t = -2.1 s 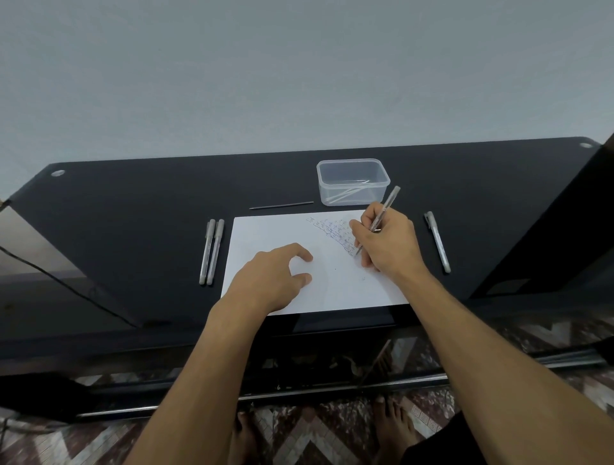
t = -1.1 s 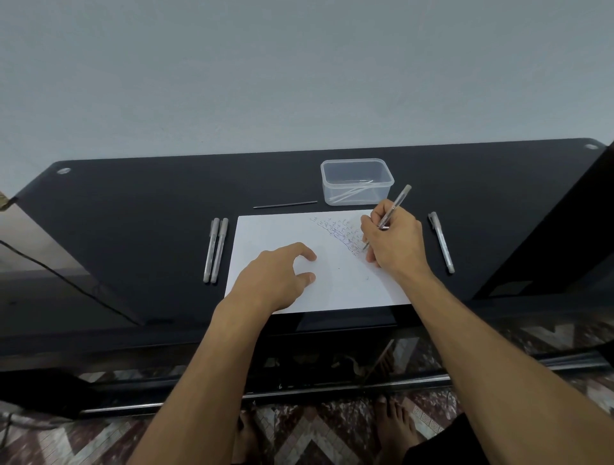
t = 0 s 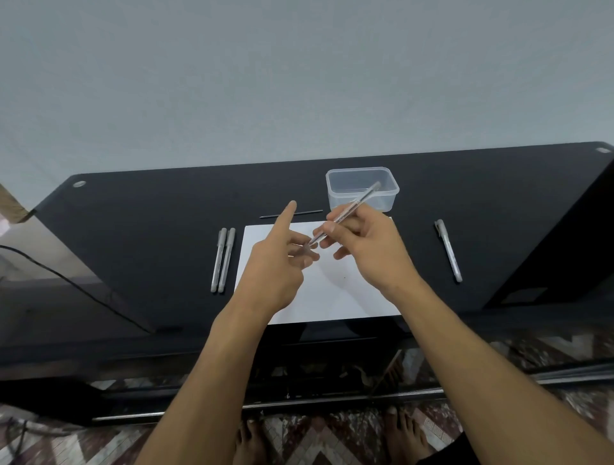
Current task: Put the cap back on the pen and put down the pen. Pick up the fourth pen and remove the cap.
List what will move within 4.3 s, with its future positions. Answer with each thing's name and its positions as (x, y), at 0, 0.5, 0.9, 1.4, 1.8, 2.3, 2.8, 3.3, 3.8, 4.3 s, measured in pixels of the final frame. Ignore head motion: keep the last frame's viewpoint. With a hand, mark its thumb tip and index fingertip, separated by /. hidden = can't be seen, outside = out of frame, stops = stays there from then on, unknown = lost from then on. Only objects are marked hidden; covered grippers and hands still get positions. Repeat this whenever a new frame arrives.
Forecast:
clear gray pen: (343, 216) (334, 229) (339, 230) (333, 236) (299, 223) (270, 245) (200, 240) (212, 255) (210, 261) (210, 261)
clear gray pen: (449, 250) (449, 250) (449, 250) (449, 250) (449, 250) (449, 250) (449, 250) (449, 250) (449, 250) (419, 222)
left hand: (300, 263)/(292, 202) (297, 243)/(308, 243) (303, 242)/(315, 252) (297, 248)/(313, 257) (289, 233)/(303, 236) (277, 242)/(281, 244) (197, 251)/(200, 250) (205, 257)/(207, 258) (281, 251)/(287, 247) (310, 267)/(318, 263)
right hand: (330, 223)/(329, 221) (318, 229)/(316, 235) (322, 233)/(321, 242) (313, 237)/(313, 247) (319, 232)/(325, 233) (280, 256)/(290, 260) (285, 276)/(283, 276) (289, 281)/(283, 280) (381, 236)/(382, 225) (416, 242)/(428, 227)

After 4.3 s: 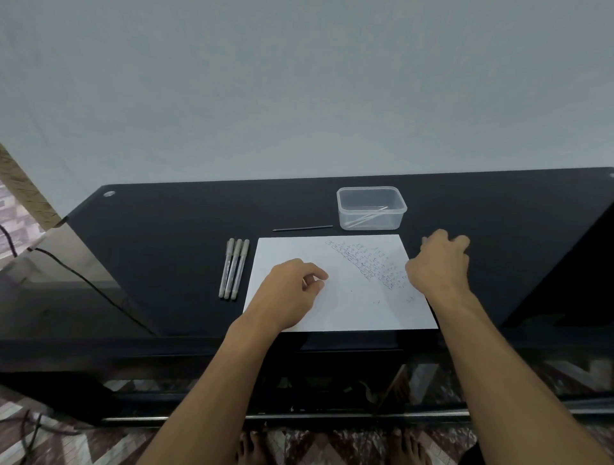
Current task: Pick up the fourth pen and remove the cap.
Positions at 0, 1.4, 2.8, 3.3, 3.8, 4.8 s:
clear gray pen: (424, 241) (324, 255) (315, 254) (296, 231) (302, 243) (283, 238)
empty whitish refill: hidden hidden hidden (333, 245) (320, 238) (300, 239)
left hand: (318, 279)/(326, 276) (311, 251)/(312, 269) (296, 246)/(281, 275) (301, 241)/(300, 245) (298, 257)/(294, 267) (288, 244)/(283, 263)
right hand: (421, 260)/(434, 245) (343, 231)/(353, 268) (357, 235)/(347, 244) (372, 227)/(364, 237) (353, 237)/(343, 236) (327, 270)/(320, 261)

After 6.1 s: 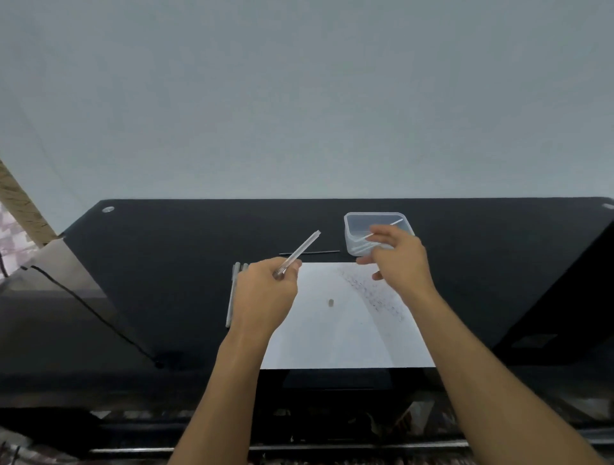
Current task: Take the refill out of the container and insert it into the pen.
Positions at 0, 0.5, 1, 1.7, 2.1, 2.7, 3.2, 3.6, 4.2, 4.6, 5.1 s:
clear gray pen: (298, 253) (295, 248) (276, 250) (290, 252) (318, 272) (327, 285) (327, 288) (322, 276) (319, 286) (320, 284) (328, 284)
dark ink refill: (311, 252) (311, 252) (299, 252) (338, 246) (381, 256) (396, 249) (381, 259) (329, 268) hidden hidden hidden
small gray pen end piece: (331, 303) (331, 303) (331, 303) (331, 303) (331, 303) (331, 303) (331, 303) (331, 303) (332, 299) (334, 294) (348, 264)
left hand: (295, 260)/(286, 287) (293, 255)/(289, 282) (273, 258)/(270, 281) (283, 255)/(289, 267) (315, 275)/(317, 282) (320, 292)/(327, 288) (322, 293)/(329, 290) (318, 286)/(323, 288) (316, 295)/(316, 299) (318, 294)/(318, 297) (320, 293)/(322, 289)
right hand: (380, 256)/(372, 228) (385, 235)/(377, 219) (311, 248)/(312, 250) (346, 242)/(336, 238) (384, 252)/(375, 260) (400, 245)/(386, 247) (388, 250)/(374, 257) (348, 284)/(342, 273) (337, 293)/(333, 293) (338, 290)/(334, 288) (355, 263)/(346, 264)

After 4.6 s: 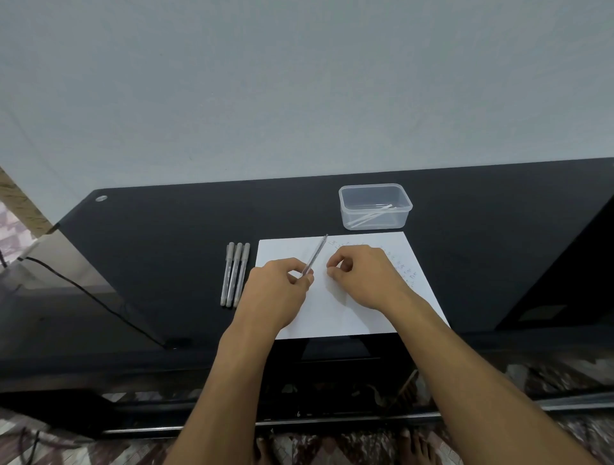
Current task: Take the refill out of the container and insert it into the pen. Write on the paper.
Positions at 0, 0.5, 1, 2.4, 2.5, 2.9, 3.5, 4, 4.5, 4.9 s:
clear gray pen: (313, 258) (322, 258) (317, 254) (330, 248) (339, 245) (341, 247) (417, 236) (412, 244) (409, 247) (407, 246)
small gray pen end piece: (329, 268) (341, 236) (335, 236) hidden hidden hidden hidden hidden hidden hidden
left hand: (311, 267)/(312, 271) (313, 267)/(315, 263) (298, 265)/(313, 266) (319, 255)/(330, 265) (330, 250)/(335, 266) (344, 250)/(350, 250) (336, 287)/(344, 280) (339, 302)/(343, 287) stops
right hand: (333, 264)/(329, 262) (348, 234)/(339, 236) (344, 237)/(334, 237) (342, 224)/(344, 258) (340, 228)/(339, 258) (343, 230)/(339, 261) (397, 229)/(394, 239) (377, 241)/(390, 248) (384, 249)/(395, 259) (384, 250)/(393, 261)

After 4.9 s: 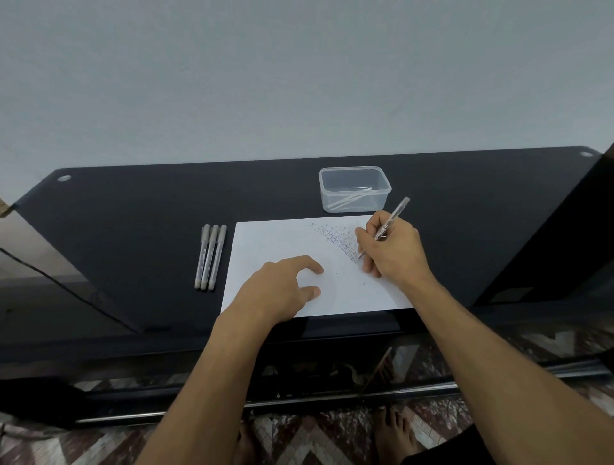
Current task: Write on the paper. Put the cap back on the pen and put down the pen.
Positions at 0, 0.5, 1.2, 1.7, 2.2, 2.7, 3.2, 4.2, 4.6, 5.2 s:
clear gray pen: (385, 227) (387, 227) (397, 218) (369, 192) (344, 206) (337, 221) (313, 232) (200, 236) (197, 248) hidden
left hand: (317, 283)/(321, 268) (317, 283)/(321, 267) (314, 274)/(318, 262) (278, 242)/(279, 205) (296, 245)/(300, 217) (289, 257)/(305, 220) (277, 253)/(288, 224) (193, 239)/(197, 237) (189, 253)/(192, 252) (228, 233)/(231, 226)
right hand: (363, 232)/(371, 242) (369, 230)/(376, 240) (372, 215)/(381, 229) (355, 196)/(351, 196) (334, 207)/(328, 214) (318, 229)/(317, 232) (313, 230)/(308, 233) (273, 288)/(272, 273) (273, 288)/(272, 273) (270, 286)/(272, 267)

